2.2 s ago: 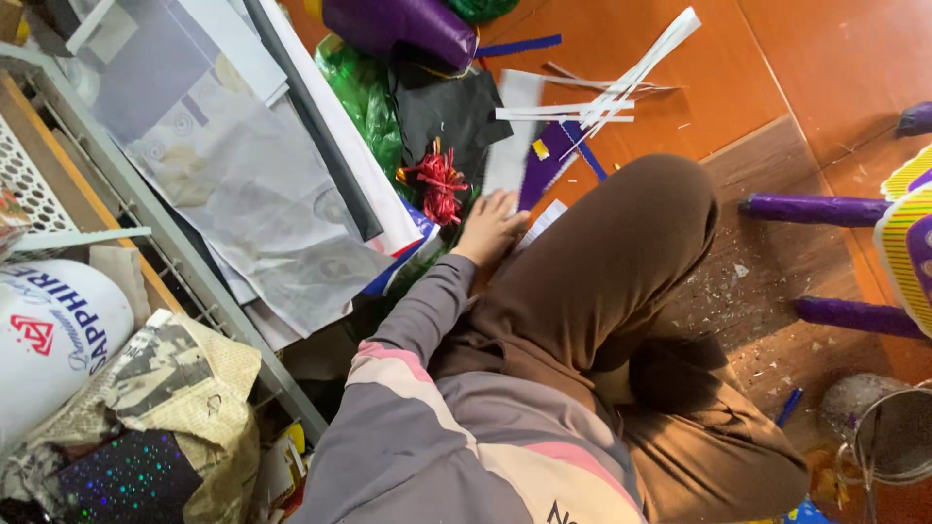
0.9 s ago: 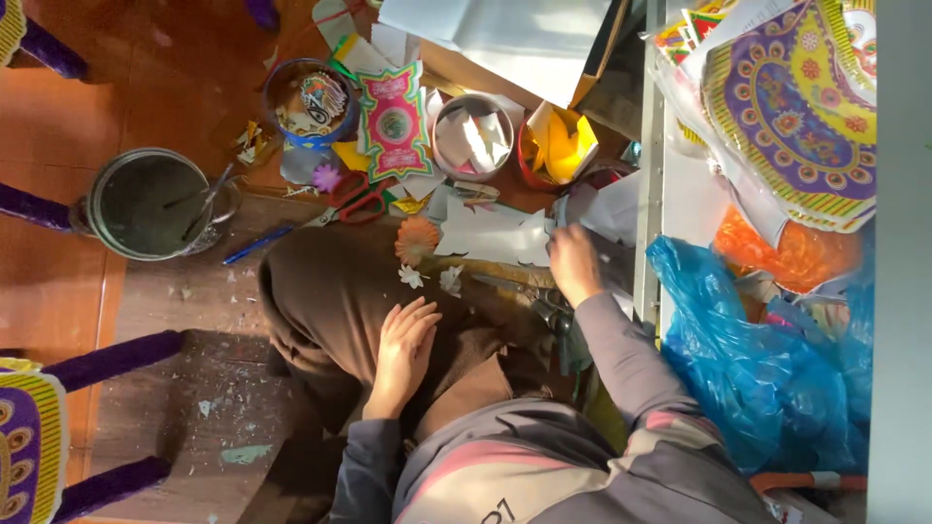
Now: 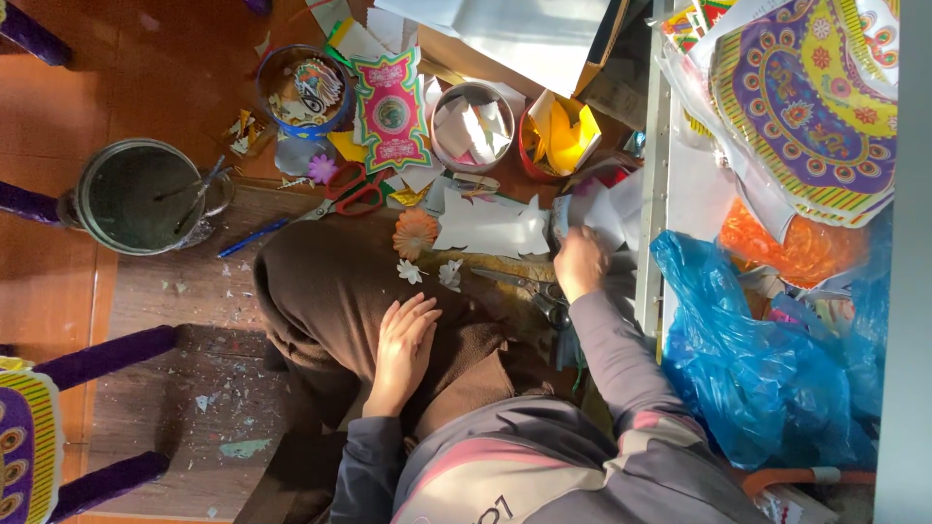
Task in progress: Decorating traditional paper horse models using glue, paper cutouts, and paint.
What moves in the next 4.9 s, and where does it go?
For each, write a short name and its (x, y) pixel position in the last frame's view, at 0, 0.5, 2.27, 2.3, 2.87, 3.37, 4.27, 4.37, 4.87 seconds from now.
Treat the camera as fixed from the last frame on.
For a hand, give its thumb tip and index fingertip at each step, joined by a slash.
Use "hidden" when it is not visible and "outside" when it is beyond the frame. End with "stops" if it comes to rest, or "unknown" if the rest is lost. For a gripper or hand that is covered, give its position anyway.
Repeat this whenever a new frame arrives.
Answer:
round metal tin of paper cutouts: (597, 201) (520, 201) (340, 340) (341, 338) (332, 352) stops
stack of white paper squares: hidden (515, 208) (347, 351) (348, 349) (343, 359) (341, 355) (314, 329) (315, 320) (329, 361)
bunch of red paper cutouts: hidden hidden (394, 322) (394, 320) (387, 328) (382, 329) (364, 357) (359, 353) (347, 338)
small pale blue packet: hidden hidden hidden hidden (624, 109) (537, 146) (565, 136) stops
left hand: (435, 323)/(441, 313) (425, 325)/(433, 309) (334, 394)/(297, 377) (334, 395)/(296, 384) (328, 403)/(292, 381) (330, 393)/(279, 380) (321, 400)/(275, 381) stops
right hand: (565, 240)/(568, 243) (503, 265)/(503, 266) (627, 240)/(638, 224) (632, 240)/(638, 225) (622, 130)/(621, 127) (511, 160)/(509, 142) (373, 298)/(320, 319) (358, 297)/(323, 309) (364, 373)/(330, 351)

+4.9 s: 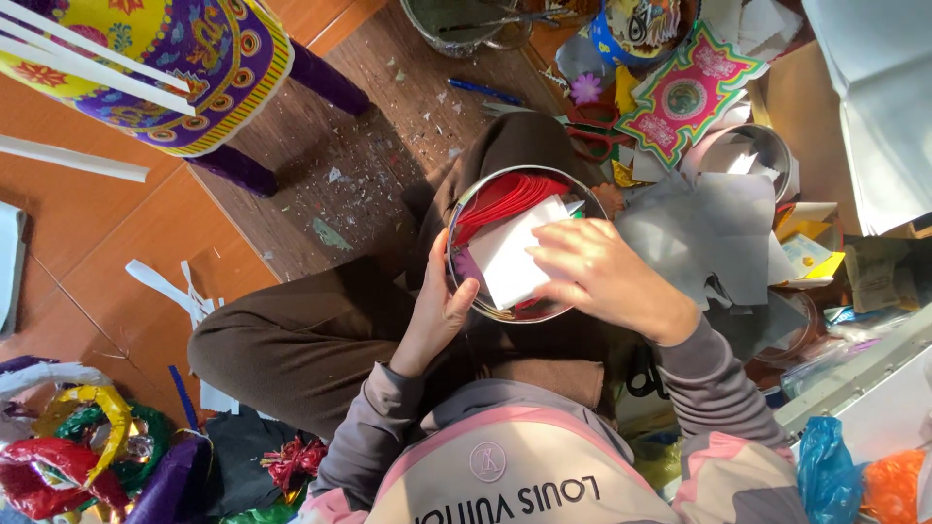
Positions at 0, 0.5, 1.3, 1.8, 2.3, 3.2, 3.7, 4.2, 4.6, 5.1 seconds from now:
stack of white paper squares: (517, 253) (517, 267) (534, 261) (529, 257) (543, 262) (532, 262) (532, 260) (543, 256) stops
bunch of red paper cutouts: (532, 247) (531, 227) (571, 273) (569, 267) (581, 274) (572, 274) (571, 274) (577, 273) (573, 268) (583, 267)
large grey paper sheets: (699, 245) (699, 245) (709, 242) (710, 232) (741, 283) (760, 291) outside outside outside outside
creased white paper piece: hidden hidden hidden hidden hidden hidden (707, 201) (707, 201) (707, 201) (679, 190)
left hand: (478, 275)/(446, 223) (484, 275)/(448, 221) (494, 272)/(464, 222) (486, 272)/(464, 228) (504, 276)/(474, 223) (492, 276)/(465, 225) (491, 275)/(464, 226) (506, 268)/(472, 215) (504, 264)/(472, 210) (518, 268)/(483, 212)
right hand: (534, 289)/(525, 247) (534, 248)/(532, 236) (722, 330)/(717, 254) (787, 283)/(787, 236) (706, 326)/(705, 303) (730, 316)/(732, 325) outside unknown

